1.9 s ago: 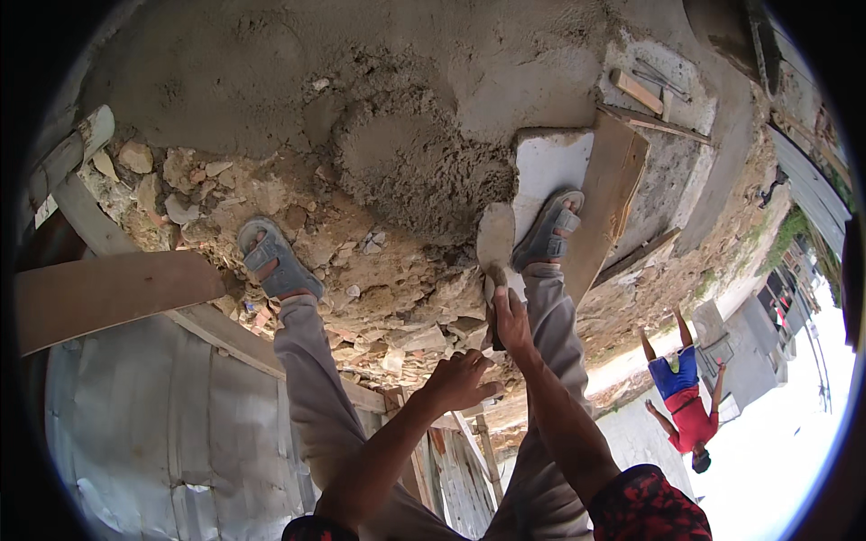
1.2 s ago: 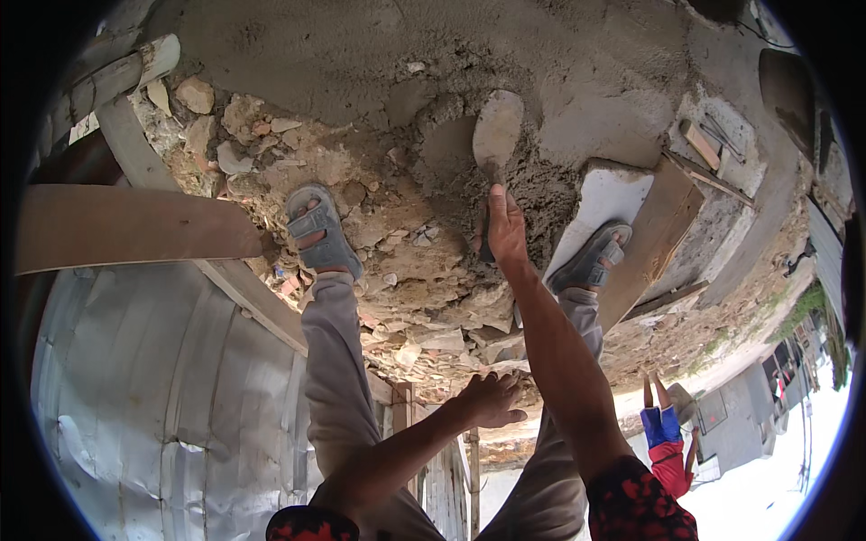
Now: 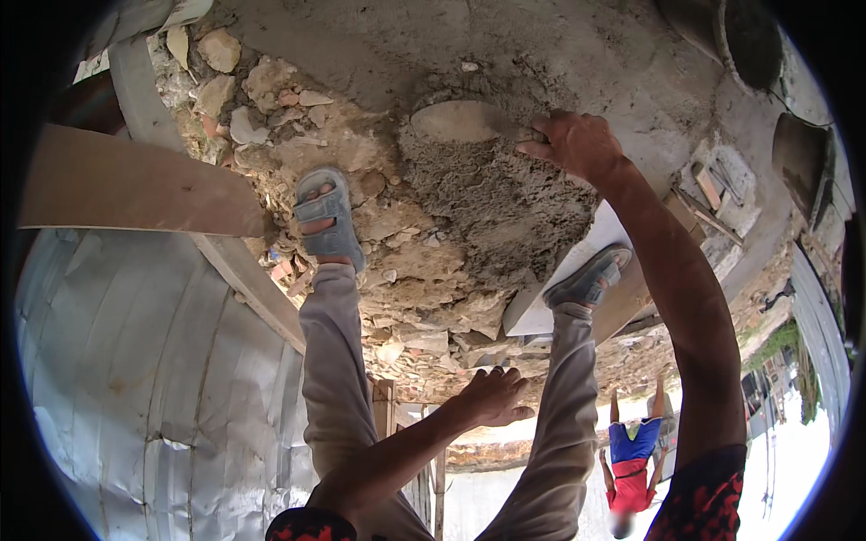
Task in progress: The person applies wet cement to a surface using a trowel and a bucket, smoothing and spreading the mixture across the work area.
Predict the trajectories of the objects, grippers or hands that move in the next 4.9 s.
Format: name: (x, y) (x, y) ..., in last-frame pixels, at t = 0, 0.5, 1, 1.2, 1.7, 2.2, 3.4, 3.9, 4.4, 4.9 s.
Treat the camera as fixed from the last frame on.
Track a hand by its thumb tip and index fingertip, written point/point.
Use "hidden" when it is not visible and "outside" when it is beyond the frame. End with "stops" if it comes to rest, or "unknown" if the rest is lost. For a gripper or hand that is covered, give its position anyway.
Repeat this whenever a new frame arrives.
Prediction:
metal cement trowel: (474, 123) (566, 137) (430, 162) (543, 151) (549, 215) (582, 228) (527, 307) (492, 325) (470, 294) (520, 305)
left hand: (529, 415)/(520, 383) (531, 431)/(523, 398) (525, 432)/(521, 394) (526, 429)/(522, 392) (521, 429)/(514, 396) (521, 426)/(511, 396) (518, 430)/(505, 405) (511, 438)/(489, 417) (494, 478)/(478, 457) (503, 460)/(487, 440)
right hand: (525, 147)/(544, 129) (553, 168)/(538, 188) (462, 193)/(486, 177) (556, 200)/(572, 196) (572, 250)/(588, 245) (579, 274)/(578, 279) (524, 332)/(517, 342) (495, 349)/(494, 359) (477, 319)/(469, 330) (538, 334)/(541, 330)

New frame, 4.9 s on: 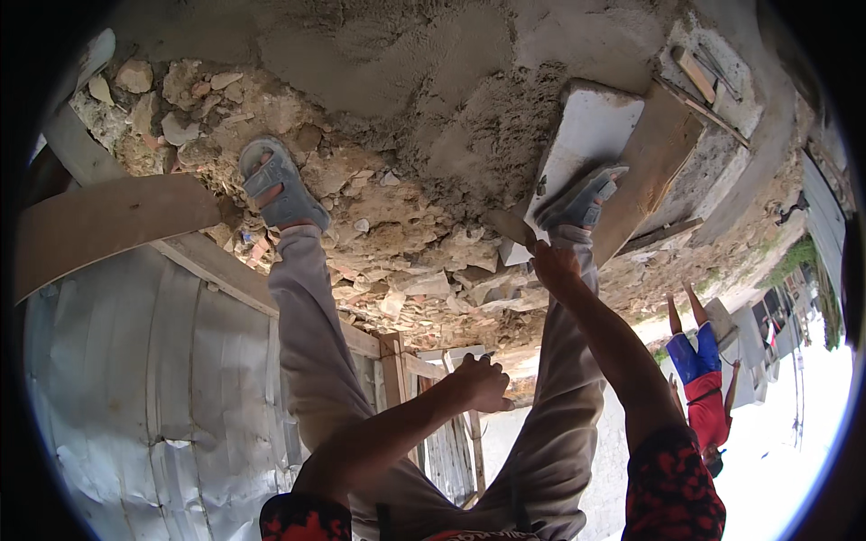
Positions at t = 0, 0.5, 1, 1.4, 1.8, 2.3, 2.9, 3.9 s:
metal cement trowel: (513, 230) (523, 235) (558, 207) (594, 181) (593, 178) (592, 179) (603, 173) (512, 218)
left hand: (510, 406)/(493, 384) (482, 286)/(466, 277) (477, 231)/(442, 229) (462, 244)/(448, 233) (452, 234)/(438, 231) (479, 252)/(467, 251) (488, 232)/(472, 236) (349, 266)/(329, 255)
right hand: (537, 259)/(541, 254) (552, 260)/(555, 256) (584, 270)/(587, 257) (608, 250)/(599, 245) (610, 246)/(598, 243) (606, 249)/(597, 242) (619, 249)/(609, 240) (515, 263)/(521, 259)

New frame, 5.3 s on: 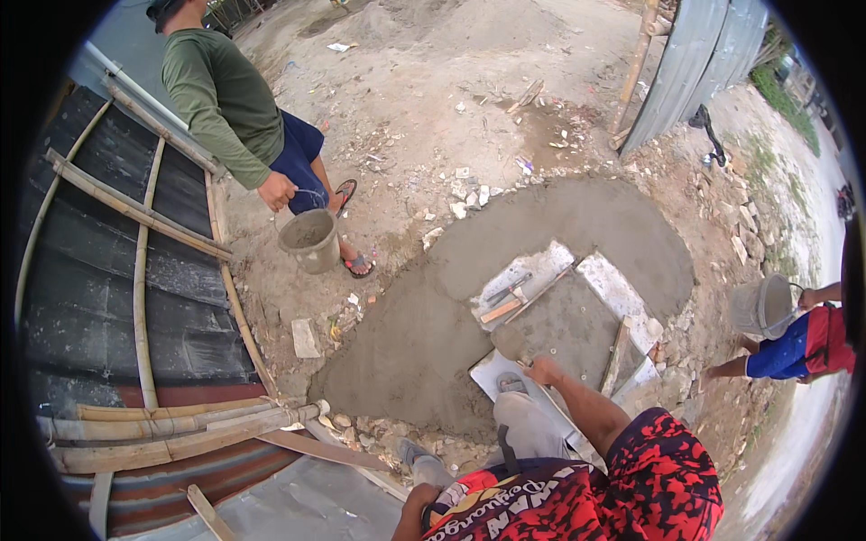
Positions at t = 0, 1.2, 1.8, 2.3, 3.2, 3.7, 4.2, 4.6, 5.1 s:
metal cement trowel: (522, 365) (527, 428) (472, 464) (499, 503) (409, 352) (471, 398) (450, 401) (438, 386) (460, 421)
right hand: (526, 374)/(536, 371) (529, 444)/(537, 446) (499, 488)/(505, 471) (536, 519)/(532, 502) (422, 353)/(426, 342) (476, 386)/(480, 375) (460, 395)/(462, 385) (456, 387)/(460, 378) (470, 412)/(469, 405)

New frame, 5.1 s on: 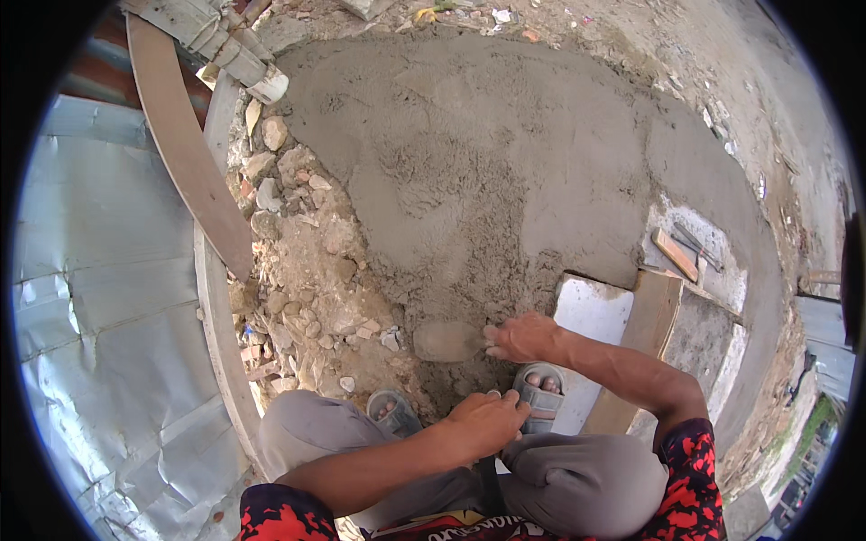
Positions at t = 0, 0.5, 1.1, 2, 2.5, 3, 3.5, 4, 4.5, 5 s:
metal cement trowel: (455, 339) (527, 123) (395, 265) (423, 140) (409, 163) (317, 168) (384, 193) (459, 184) (487, 149) (496, 157)
left hand: (514, 439)/(514, 413) (523, 427)/(520, 404) (513, 418)/(523, 397) (549, 388)/(550, 363) (575, 446)/(588, 398) (547, 424)/(574, 375) (572, 440)/(600, 398) (547, 469)/(586, 414) (530, 473)/(569, 410) (535, 475)/(586, 415)
right hand: (494, 346)/(501, 330) (546, 150)/(561, 152) (437, 291)/(448, 277) (441, 157)/(457, 148) (448, 189)/(459, 172) (348, 189)/(360, 172) (426, 191)/(432, 177) (508, 203)/(509, 185) (503, 185)/(511, 176) (516, 194)/(525, 188)

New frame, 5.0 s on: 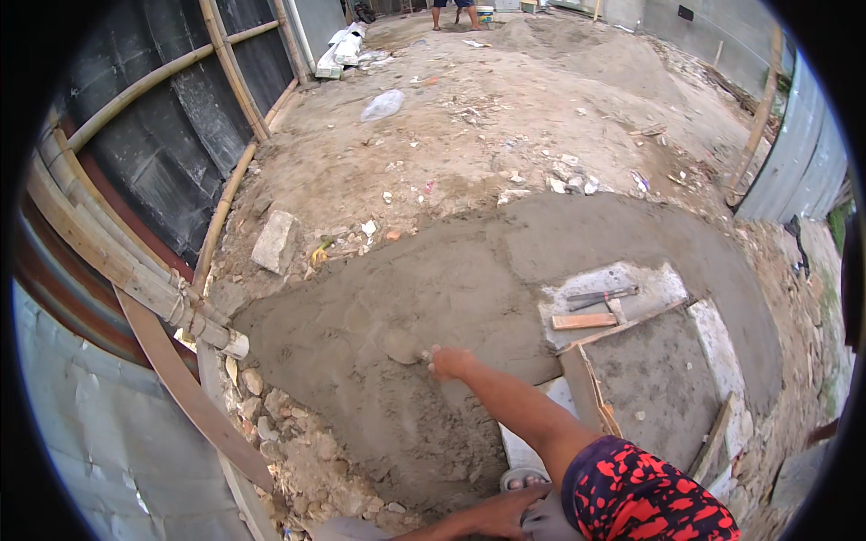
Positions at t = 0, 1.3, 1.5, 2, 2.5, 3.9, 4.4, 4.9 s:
left hand: outside/(554, 487) outside/(533, 502) outside/(533, 505) outside/(534, 501) outside/(541, 494) unknown
right hand: (432, 367)/(439, 358) (428, 365)/(428, 360) (429, 368)/(427, 358) (429, 369)/(430, 360) (438, 372)/(438, 364) (451, 355)/(456, 340) (444, 362)/(453, 347) (443, 363)/(451, 348)

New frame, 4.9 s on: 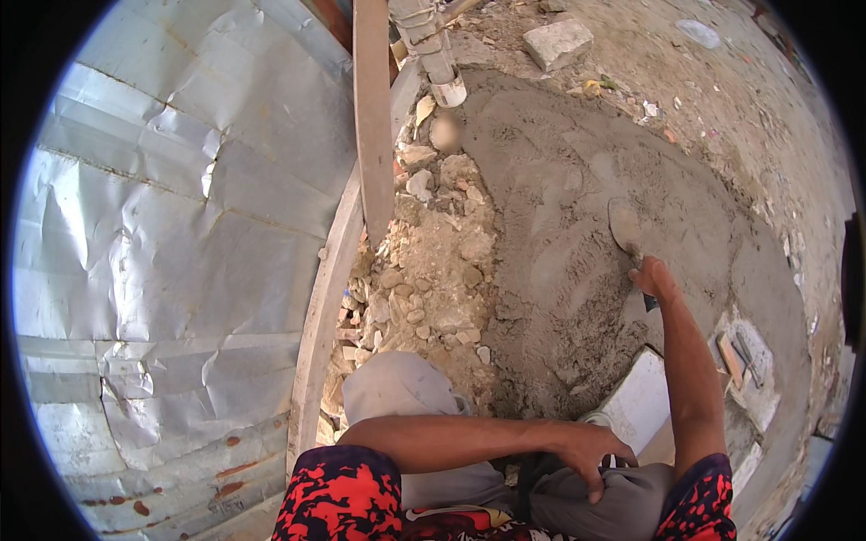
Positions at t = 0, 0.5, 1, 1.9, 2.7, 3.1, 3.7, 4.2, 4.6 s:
metal cement trowel: (626, 230) (625, 230) (623, 231) (625, 228) (625, 227) (623, 228) (625, 229) (624, 230) (647, 232)
right hand: (634, 273)/(647, 267) (630, 268)/(643, 261) (628, 268)/(642, 261) (628, 265)/(641, 263) (628, 264)/(641, 263) (628, 264)/(641, 262) (628, 265)/(641, 262) (632, 266)/(646, 261) (659, 270)/(671, 263)

